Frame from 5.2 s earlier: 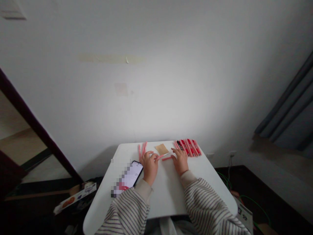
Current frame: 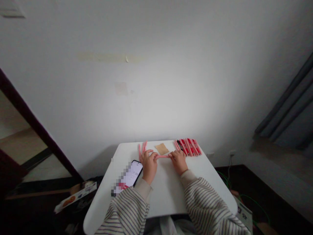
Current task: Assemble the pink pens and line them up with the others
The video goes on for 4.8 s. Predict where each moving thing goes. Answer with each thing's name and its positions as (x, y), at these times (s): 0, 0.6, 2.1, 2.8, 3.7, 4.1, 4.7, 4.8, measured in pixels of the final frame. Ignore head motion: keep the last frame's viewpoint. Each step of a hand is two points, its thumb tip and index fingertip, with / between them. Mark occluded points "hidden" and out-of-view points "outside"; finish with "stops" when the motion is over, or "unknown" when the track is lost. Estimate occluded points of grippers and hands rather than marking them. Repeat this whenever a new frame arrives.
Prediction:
pink pen body with white refill: (162, 157) (162, 157) (163, 157) (163, 157) (164, 156) (167, 155) (175, 156) (175, 157)
pink pen barrel: (168, 157) (168, 157) (168, 156) (168, 156) (170, 155) (173, 152) hidden hidden
left hand: (157, 156)/(158, 156) (158, 156)/(158, 156) (158, 157)/(158, 158) (159, 157)/(159, 158) (160, 156)/(158, 157) (162, 158)/(160, 157) (162, 162)/(161, 158) (162, 164)/(161, 158)
right hand: (169, 154)/(169, 157) (168, 156)/(167, 156) (168, 156)/(168, 156) (168, 155)/(168, 156) (167, 155)/(168, 154) (170, 153)/(172, 151) (188, 147)/(183, 152) (187, 147)/(183, 153)

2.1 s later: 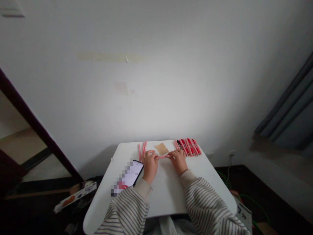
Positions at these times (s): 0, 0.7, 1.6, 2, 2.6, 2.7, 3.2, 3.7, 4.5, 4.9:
pink pen body with white refill: (163, 157) (163, 157) (164, 156) (166, 155) (175, 156) (175, 156) (176, 156) (176, 156) (175, 155) (174, 153)
left hand: (158, 157)/(158, 158) (159, 157)/(159, 158) (160, 155)/(158, 156) (162, 158)/(160, 157) (162, 162)/(161, 158) (162, 164)/(161, 158) (162, 164)/(161, 158) (162, 164)/(161, 158) (162, 161)/(163, 155) (160, 160)/(160, 159)
right hand: (167, 156)/(168, 156) (168, 155)/(168, 156) (167, 155)/(168, 154) (170, 153)/(172, 151) (187, 147)/(183, 152) (187, 147)/(182, 153) (188, 148)/(182, 152) (187, 147)/(182, 151) (182, 148)/(181, 147) (178, 149)/(179, 151)

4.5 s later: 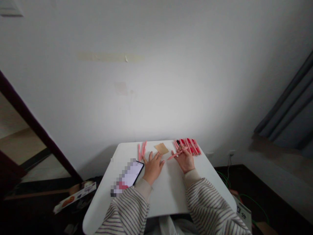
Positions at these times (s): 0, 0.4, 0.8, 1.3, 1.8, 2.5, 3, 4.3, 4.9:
tan sticky note pad: (161, 149) (161, 152) (162, 155) (164, 157) (164, 157) (164, 157) (164, 157) (161, 151) (161, 151)
left hand: (163, 161)/(163, 154) (160, 159)/(161, 159) (160, 160)/(161, 159) (162, 162)/(162, 158) (163, 162)/(163, 158) (163, 162)/(163, 158) (163, 162)/(163, 158) (160, 156)/(160, 154) (159, 155)/(160, 152)
right hand: (183, 148)/(181, 147) (179, 149)/(180, 151) (173, 150)/(172, 152) (170, 154)/(167, 153) (169, 155)/(167, 156) (170, 155)/(168, 156) (171, 155)/(170, 156) (176, 150)/(173, 152) (187, 145)/(181, 157)

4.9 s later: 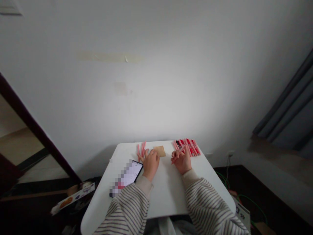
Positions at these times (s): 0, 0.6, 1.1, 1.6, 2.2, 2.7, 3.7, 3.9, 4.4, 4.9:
pink pen body with white refill: (179, 153) (179, 155) (179, 155) (176, 151) (182, 147) (190, 142) (187, 146) stops
left hand: (158, 155)/(158, 152) (160, 157)/(160, 154) (160, 158)/(160, 154) (161, 158)/(161, 155) (173, 158)/(173, 153) (185, 149)/(186, 144) (182, 148)/(183, 144) (172, 149)/(172, 145) (146, 154)/(146, 151) (145, 153)/(144, 151)
right hand: (186, 145)/(180, 158) (189, 146)/(182, 157) (190, 146)/(182, 156) (177, 149)/(175, 147) (183, 147)/(183, 144) (190, 141)/(190, 143) (190, 141)/(189, 142) (184, 143)/(182, 143) (166, 152)/(164, 152) (168, 151)/(167, 151)

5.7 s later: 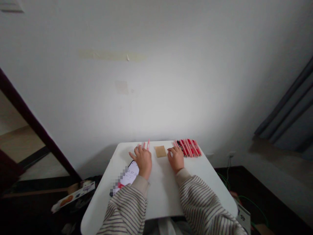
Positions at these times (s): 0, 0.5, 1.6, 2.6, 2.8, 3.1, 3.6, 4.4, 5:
pink pen body with white refill: (148, 146) (161, 153) (163, 155) stops
pink pen barrel: (149, 144) (165, 149) (167, 155) stops
left hand: (147, 152)/(146, 150) (159, 154)/(158, 155) (158, 156)/(159, 156) (158, 156)/(158, 155) (158, 155)/(158, 156) (159, 156)/(158, 154) (158, 156)/(158, 154) stops

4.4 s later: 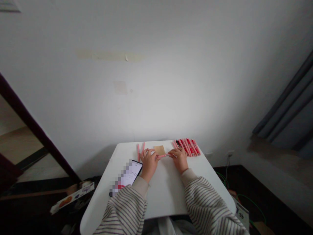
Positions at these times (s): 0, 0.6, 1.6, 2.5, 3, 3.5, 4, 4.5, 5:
pink pen body with white refill: (162, 156) (162, 156) (161, 156) (154, 152) (152, 152) (154, 153) (161, 158) (162, 158) (161, 156)
left hand: (159, 158)/(159, 156) (159, 158)/(159, 156) (158, 155)/(157, 156) (151, 154)/(151, 155) (151, 155)/(149, 156) (155, 156)/(153, 154) (162, 159)/(161, 159) (163, 159)/(162, 159) (160, 158)/(160, 159)

